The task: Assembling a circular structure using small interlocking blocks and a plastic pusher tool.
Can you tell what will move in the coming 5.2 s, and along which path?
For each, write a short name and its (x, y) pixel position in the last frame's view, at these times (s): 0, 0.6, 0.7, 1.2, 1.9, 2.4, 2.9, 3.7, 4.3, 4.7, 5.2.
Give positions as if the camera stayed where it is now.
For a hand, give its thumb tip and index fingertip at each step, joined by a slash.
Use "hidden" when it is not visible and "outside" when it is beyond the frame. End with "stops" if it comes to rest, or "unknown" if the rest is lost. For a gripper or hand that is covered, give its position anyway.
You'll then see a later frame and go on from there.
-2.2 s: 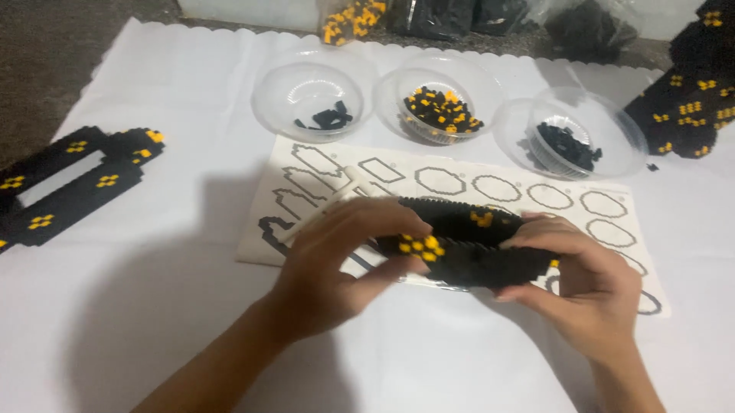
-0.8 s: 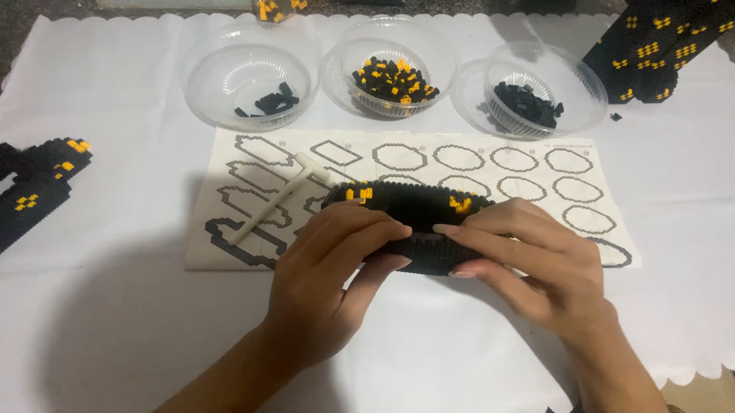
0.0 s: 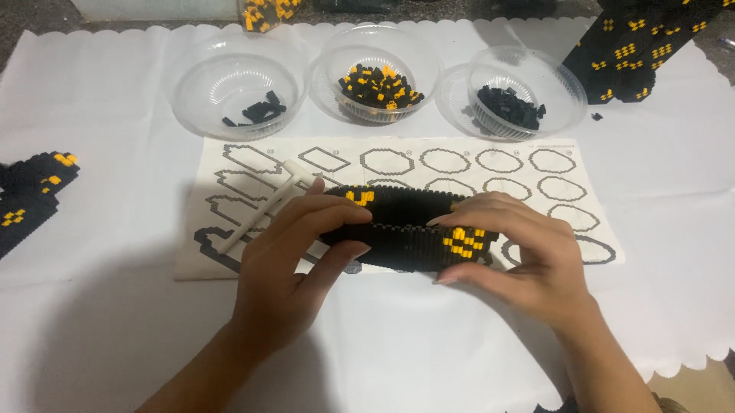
black and yellow block ring: (409, 227) (398, 226) (401, 229) (402, 224) (376, 227) (379, 230) (380, 228) (379, 220) (400, 223) (385, 225) (394, 206)
left hand: (357, 238)/(361, 220) (343, 231)/(351, 214) (341, 232)/(351, 210) (347, 239)/(353, 221) (381, 263)/(381, 245) (405, 280)/(395, 267) (406, 283)/(394, 266) (384, 277)/(383, 273) (392, 267)/(373, 216) (404, 268)/(393, 237) (368, 250)/(364, 218)
right hand: (438, 284)/(445, 226) (444, 277)/(443, 212) (450, 284)/(458, 220) (453, 278)/(462, 223) (409, 292)/(423, 244) (419, 293)/(432, 235) (419, 304)/(435, 234) (418, 301)/(453, 155) (422, 262)/(440, 207) (409, 276)/(435, 203) (450, 284)/(499, 143)

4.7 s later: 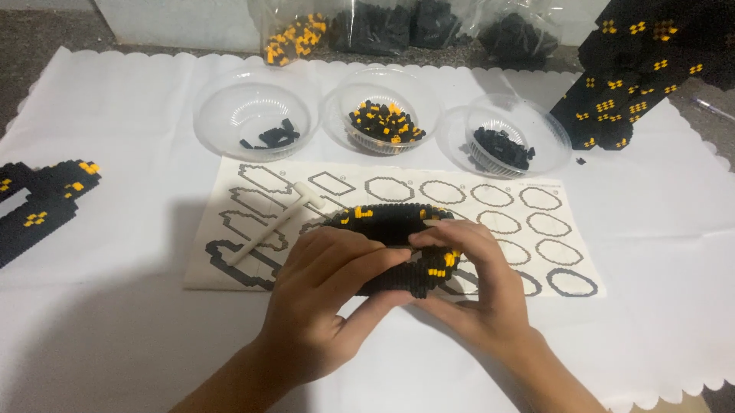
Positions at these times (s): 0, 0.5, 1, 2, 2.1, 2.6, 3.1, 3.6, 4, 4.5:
black and yellow block ring: (390, 248) (400, 230) (438, 235) (382, 255) (381, 255) (397, 247) (413, 243) (402, 255) (374, 250) (377, 230)
left hand: (406, 287)/(399, 258) (374, 269)/(373, 240) (338, 239)/(354, 197) (414, 293)/(392, 264) (417, 292)/(395, 264) (411, 295)/(395, 248) (397, 291)/(387, 250) (312, 204)/(345, 196) (316, 222)/(333, 200) (316, 243)/(316, 173)
right hand: (409, 295)/(436, 230) (447, 304)/(493, 182) (471, 290)/(506, 213) (392, 315)/(441, 249) (389, 314)/(442, 251) (396, 309)/(449, 241) (413, 312)/(467, 238) (424, 329)/(465, 237) (396, 321)/(446, 198) (431, 231)/(386, 239)

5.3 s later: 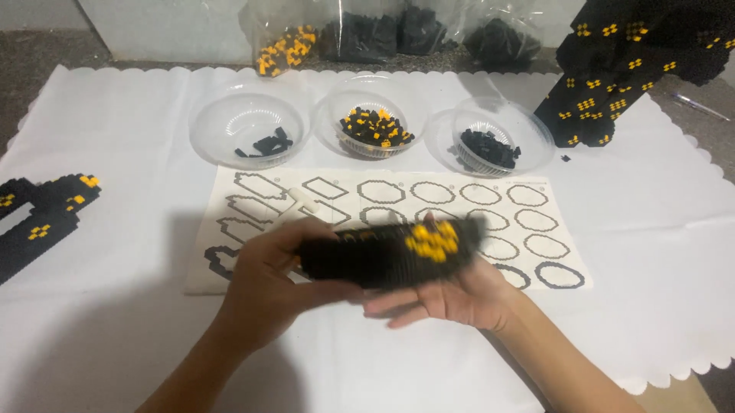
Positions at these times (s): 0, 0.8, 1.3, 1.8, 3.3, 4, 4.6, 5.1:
black and yellow block ring: (390, 252) (377, 236) (378, 250) (380, 240) (361, 225) (384, 244) (384, 244) (373, 233)
left hand: (358, 296)/(336, 250) (304, 207)/(303, 170) (292, 203)/(328, 200) (297, 211)/(332, 185) (319, 258)/(296, 180) (326, 249)/(330, 192) (330, 251)/(328, 192) (352, 267)/(311, 195)
right hand: (433, 223)/(369, 260) (447, 208)/(393, 211) (462, 216)/(387, 220) (459, 207)/(384, 223) (444, 274)/(453, 217) (454, 276)/(455, 252) (459, 276)/(459, 253) (425, 280)/(442, 231)

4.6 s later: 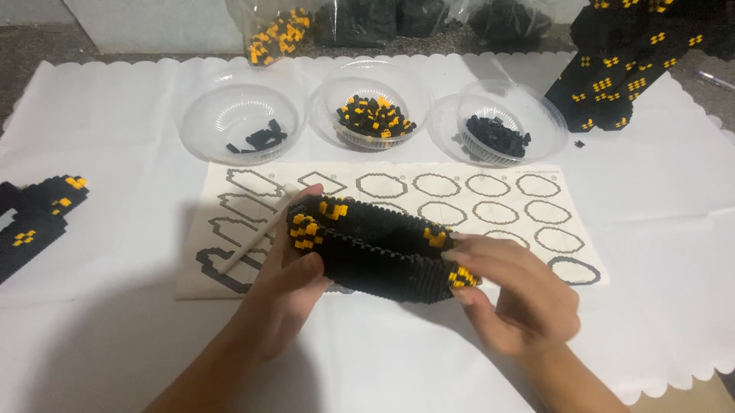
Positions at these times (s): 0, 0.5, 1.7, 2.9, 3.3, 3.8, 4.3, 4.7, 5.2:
black and yellow block ring: (381, 249) (369, 237) (385, 230) (377, 253) (376, 245) (392, 224) (376, 241) (363, 266) (367, 270)
left hand: (321, 259)/(322, 191) (347, 275)/(303, 195) (336, 265)/(316, 214) (373, 291)/(349, 274) (357, 284)/(342, 256) (379, 284)/(368, 274) (312, 226)/(324, 192) (314, 225)/(313, 237) (314, 237)/(329, 218)
right hand: (464, 284)/(464, 258) (426, 289)/(445, 235) (471, 236)/(463, 220) (462, 216)/(380, 228) (464, 213)/(385, 224) (508, 199)/(389, 203) (435, 264)/(408, 190) (407, 251)/(369, 243) (409, 261)/(384, 234)

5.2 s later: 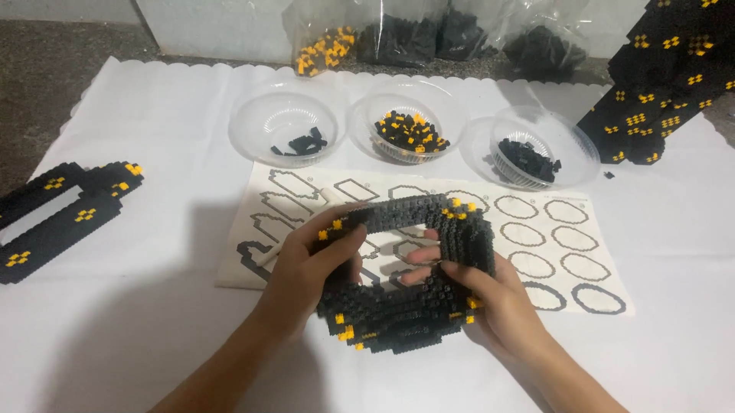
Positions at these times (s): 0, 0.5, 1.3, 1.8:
black and yellow block ring: (405, 273) (434, 244) (422, 248) (404, 254)
left hand: (361, 236)/(373, 221) (359, 224)/(386, 218) (354, 221)/(372, 223) (342, 224)/(340, 231)
right hand: (446, 268)/(421, 241) (473, 250)/(462, 218) (464, 248)/(446, 224) (453, 251)/(412, 254)

